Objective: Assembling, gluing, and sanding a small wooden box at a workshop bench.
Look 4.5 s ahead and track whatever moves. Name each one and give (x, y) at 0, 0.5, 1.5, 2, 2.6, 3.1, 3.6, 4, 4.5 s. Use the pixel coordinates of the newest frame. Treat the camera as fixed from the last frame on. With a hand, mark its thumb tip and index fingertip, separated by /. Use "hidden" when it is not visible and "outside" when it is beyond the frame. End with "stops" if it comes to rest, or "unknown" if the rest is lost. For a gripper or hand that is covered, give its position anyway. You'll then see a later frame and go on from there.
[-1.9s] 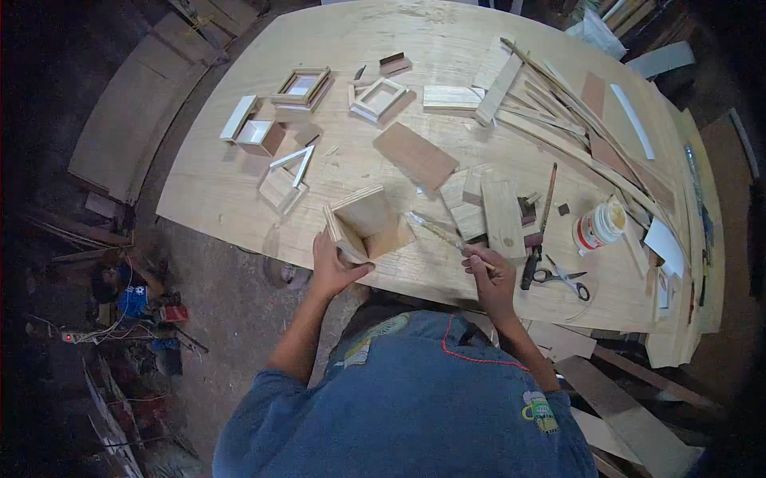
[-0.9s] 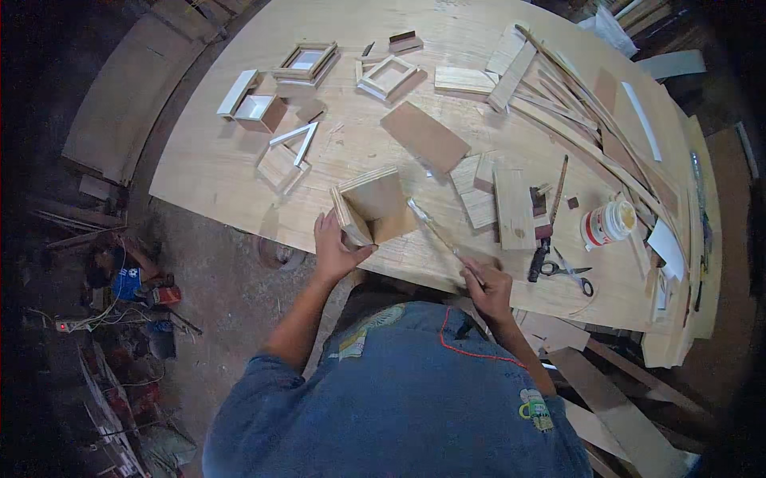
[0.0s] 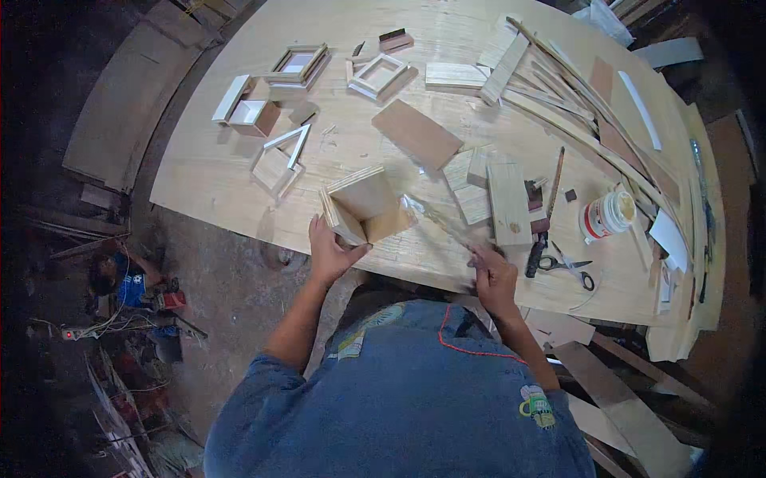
long wooden glue brush: (448, 228) (446, 226) (439, 231) (437, 231) (435, 226) (431, 219) (436, 224) (433, 223) (441, 228)
left hand: (368, 250)/(346, 215) (368, 251)/(343, 216) (315, 218)/(308, 177) (324, 216)/(325, 187) (329, 217)/(330, 189) (330, 216)/(332, 189) (329, 216)/(331, 189) (323, 215)/(327, 190) (317, 212)/(324, 191)
right hand: (479, 259)/(471, 245) (484, 257)/(472, 241) (469, 255)/(461, 248) (465, 268)/(462, 248) (465, 269)/(460, 248) (457, 267)/(457, 244) (463, 261)/(458, 244) stops

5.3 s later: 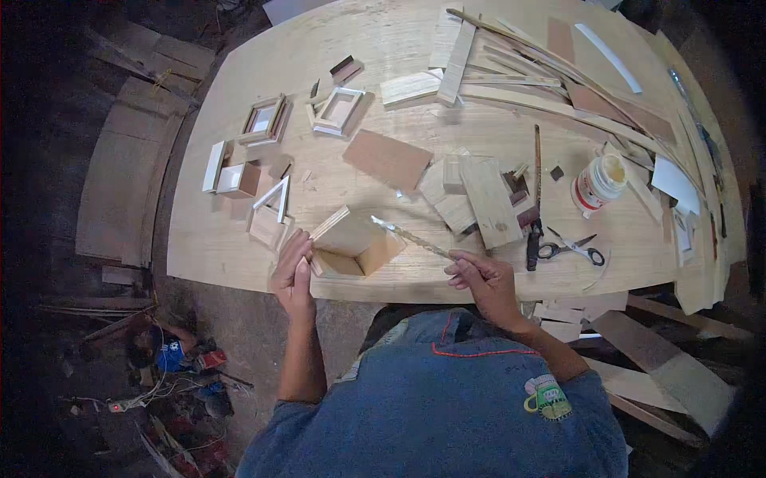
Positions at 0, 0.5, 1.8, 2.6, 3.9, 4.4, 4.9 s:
long wooden glue brush: (421, 243) (408, 244) (407, 251) (408, 249) (433, 260) stops
left hand: (305, 261)/(308, 241) (310, 263)/(312, 241) (310, 263)/(311, 239) (309, 260)/(310, 240) (311, 261)/(310, 240) (313, 262)/(311, 240) (330, 274)/(281, 235)
right hand: (463, 263)/(452, 254) (445, 281)/(435, 260) (440, 287)/(430, 269) (432, 281)/(424, 265) (471, 303)/(457, 288) (476, 306)/(460, 291) (471, 299)/(460, 281)

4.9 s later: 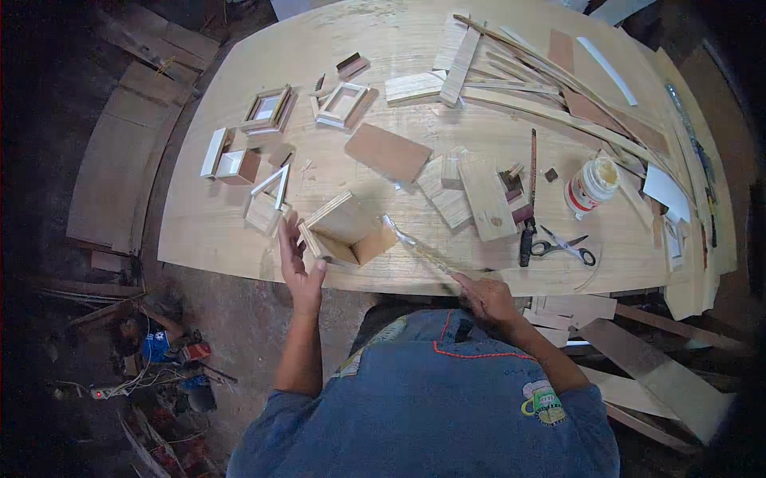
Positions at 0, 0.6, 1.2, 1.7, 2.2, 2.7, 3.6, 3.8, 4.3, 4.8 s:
partly assembled plywood box: (345, 229) (349, 233) (347, 233) (348, 235) (351, 234) (353, 234) (362, 232) (345, 229) (345, 229) (353, 229)
long wooden glue brush: (427, 253) (452, 261) (635, 193) (637, 170) (616, 153) hidden hidden hidden hidden hidden
rectangular plywood panel with a knot: (487, 198) (487, 198) (487, 198) (487, 198) (487, 198) (486, 199) (454, 205) (459, 206) (454, 229) (471, 234)
left hand: (326, 259)/(279, 218) (364, 270)/(343, 249) (359, 267)/(341, 253) (360, 274)/(338, 252) (362, 274)/(341, 249) (364, 274)/(339, 244) (351, 269)/(322, 225) (327, 259)/(308, 204) (328, 241)/(324, 192) (315, 220)/(343, 191)
right hand: (463, 294)/(454, 275) (487, 282)/(474, 277) (658, 208)/(652, 203) (678, 180)/(673, 184) (620, 139)/(628, 130) (493, 222)/(520, 200) (475, 205)/(483, 177) (482, 217)/(486, 195) (476, 229)/(478, 195) (460, 247)/(473, 233)

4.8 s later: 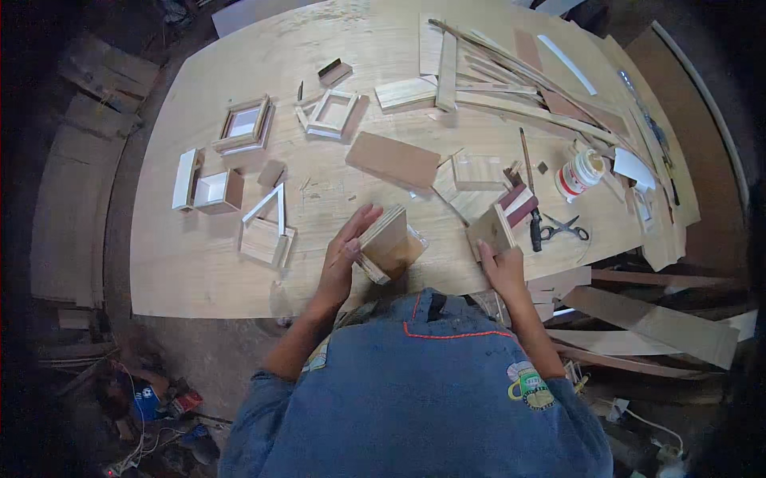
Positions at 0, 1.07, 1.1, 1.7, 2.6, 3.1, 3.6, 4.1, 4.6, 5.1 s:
rectangular plywood panel with a knot: (491, 232) (426, 226) (426, 226) (421, 227) stops
left hand: (356, 241)/(367, 206) (356, 242)/(379, 220) (355, 242)/(379, 221) (355, 243)/(379, 223) (341, 240)/(366, 230) (351, 210)/(386, 221) (352, 211)/(389, 217) (351, 215)/(388, 223) (350, 215)/(390, 223) (342, 216)/(381, 218)
right hand: (480, 245)/(487, 231) (423, 239)/(423, 223) (423, 239)/(422, 223) (420, 238)/(417, 221) (415, 237)/(415, 226) (413, 238)/(416, 226) (414, 239)/(414, 226) (414, 243)/(415, 232) (414, 244)/(416, 235) (433, 259)/(429, 229)

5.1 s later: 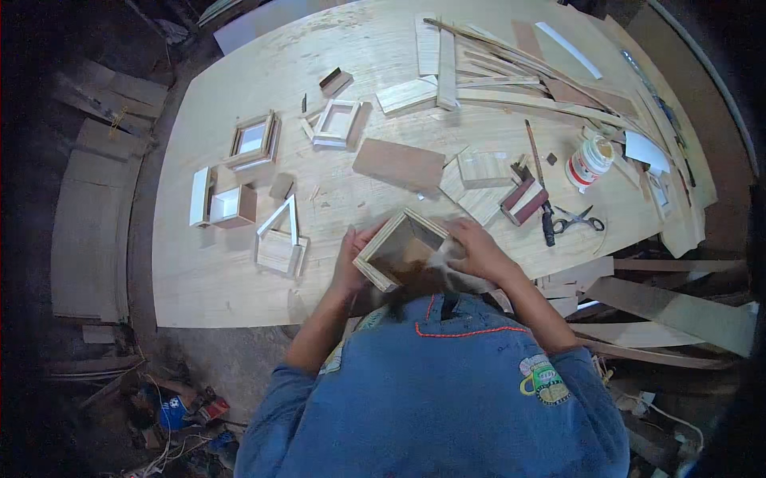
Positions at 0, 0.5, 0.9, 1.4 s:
partly assembled plywood box: (399, 250) (404, 249) (439, 256) (452, 256)
rectangular plywood panel with a knot: (425, 227) (426, 227) (437, 224) (468, 213)
left hand: (352, 222)/(391, 222) (379, 280)/(385, 267) (418, 301)/(402, 254) (425, 293)/(408, 238)
right hand: (445, 259)/(439, 230) (444, 265)/(441, 258) (462, 243)/(456, 222) (456, 241)/(457, 236)

